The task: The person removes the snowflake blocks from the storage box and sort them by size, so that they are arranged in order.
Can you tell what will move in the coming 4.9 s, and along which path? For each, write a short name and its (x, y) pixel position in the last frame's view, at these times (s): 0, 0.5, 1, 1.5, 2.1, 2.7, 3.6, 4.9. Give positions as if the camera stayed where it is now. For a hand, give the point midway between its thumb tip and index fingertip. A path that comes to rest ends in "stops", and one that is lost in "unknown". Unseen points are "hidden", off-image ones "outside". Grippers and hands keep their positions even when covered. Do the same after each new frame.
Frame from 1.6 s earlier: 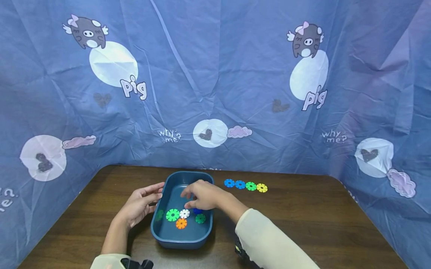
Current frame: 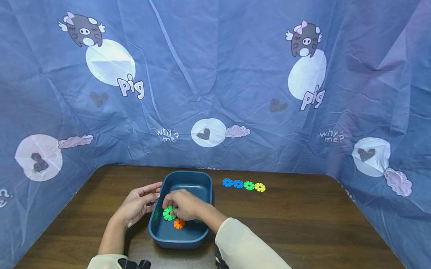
large bright green snowflake block: (169, 214) (174, 205) (193, 182) (223, 169) (253, 167) (269, 179) (271, 188) (271, 189)
right hand: (168, 207) (173, 197) (193, 176) (221, 164) (250, 162) (266, 173) (269, 182) (258, 174)

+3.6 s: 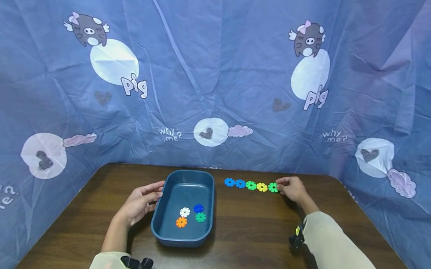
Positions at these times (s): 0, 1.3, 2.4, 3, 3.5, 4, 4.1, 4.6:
right hand: (271, 182) (260, 174) (211, 178) (193, 191) (185, 206) (182, 208) stops

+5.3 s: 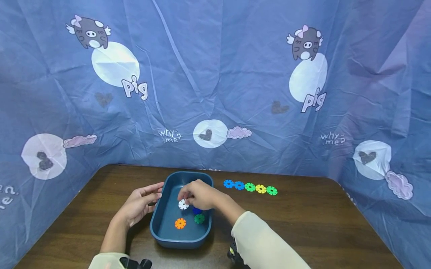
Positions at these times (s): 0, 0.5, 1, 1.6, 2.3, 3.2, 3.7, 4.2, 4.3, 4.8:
white snowflake block: (183, 204) (201, 189) (230, 177) (261, 179) (283, 190) stops
right hand: (182, 197) (199, 183) (227, 173) (257, 174) (279, 186) (280, 190) (280, 189) (269, 180) (264, 178) (232, 176)

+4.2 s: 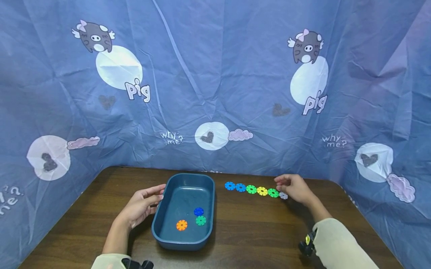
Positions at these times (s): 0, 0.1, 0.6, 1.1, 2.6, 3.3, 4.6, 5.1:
orange snowflake block: (182, 225) (182, 225) (182, 225) (182, 225) (181, 225) (181, 225) (191, 206) (216, 190)
right hand: (271, 182) (265, 180) (234, 178) (208, 183) (179, 219) (178, 220) (190, 201) (216, 184)

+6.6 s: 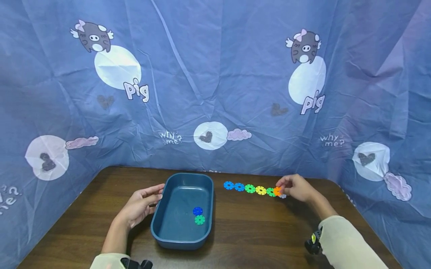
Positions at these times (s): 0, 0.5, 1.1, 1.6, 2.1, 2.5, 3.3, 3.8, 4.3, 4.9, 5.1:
orange snowflake block: (277, 191) (289, 195) stops
right hand: (274, 187) (286, 191) (288, 192) (288, 191) (289, 191) (282, 185) (240, 179) (211, 180) (194, 191) (190, 202) (191, 205)

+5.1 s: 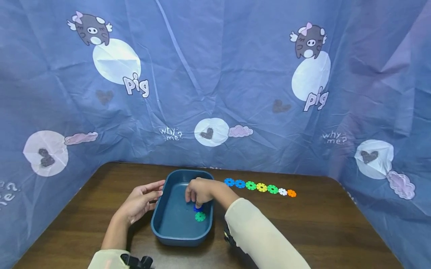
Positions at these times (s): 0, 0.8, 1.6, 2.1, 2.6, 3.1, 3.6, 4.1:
dark blue snowflake block: (198, 208) (194, 208) (190, 207) (199, 194) (229, 181) (263, 178) (291, 184) (301, 192)
right hand: (192, 202) (192, 206) (188, 200) (198, 189) (226, 177) (259, 174) (286, 180) (297, 188)

